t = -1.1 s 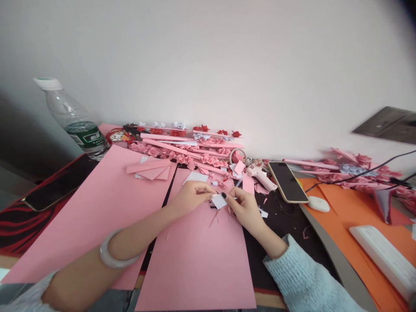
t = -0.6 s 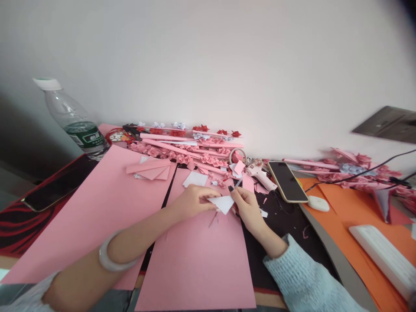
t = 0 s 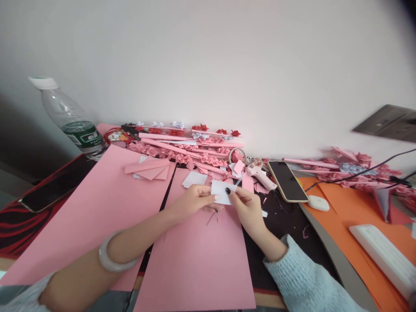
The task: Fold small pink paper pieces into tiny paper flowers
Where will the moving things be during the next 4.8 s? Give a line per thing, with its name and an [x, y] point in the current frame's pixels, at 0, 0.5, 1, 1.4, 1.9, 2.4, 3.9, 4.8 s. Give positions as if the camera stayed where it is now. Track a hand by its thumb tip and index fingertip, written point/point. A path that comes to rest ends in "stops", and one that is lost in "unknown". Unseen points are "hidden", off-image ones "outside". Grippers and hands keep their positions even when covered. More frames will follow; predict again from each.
left hand: [220, 197]/[223, 199] [221, 199]/[227, 198] [219, 198]/[225, 200] [217, 201]/[225, 197] [220, 200]/[226, 200] [219, 199]/[225, 199] [218, 198]/[224, 200] [215, 200]/[222, 181]
right hand: [229, 192]/[221, 188] [231, 195]/[223, 182] [229, 198]/[216, 188] [229, 196]/[219, 184] [230, 193]/[222, 182] [231, 198]/[217, 187] [231, 201]/[215, 188] [222, 195]/[225, 204]

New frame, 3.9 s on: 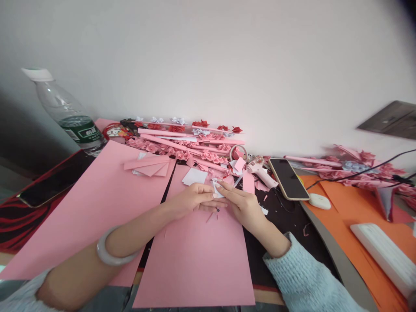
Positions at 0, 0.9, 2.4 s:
left hand: [219, 195]/[224, 198] [215, 197]/[223, 178] [219, 195]/[212, 206]
right hand: [231, 198]/[216, 185] [223, 192]/[226, 201] [225, 191]/[235, 206]

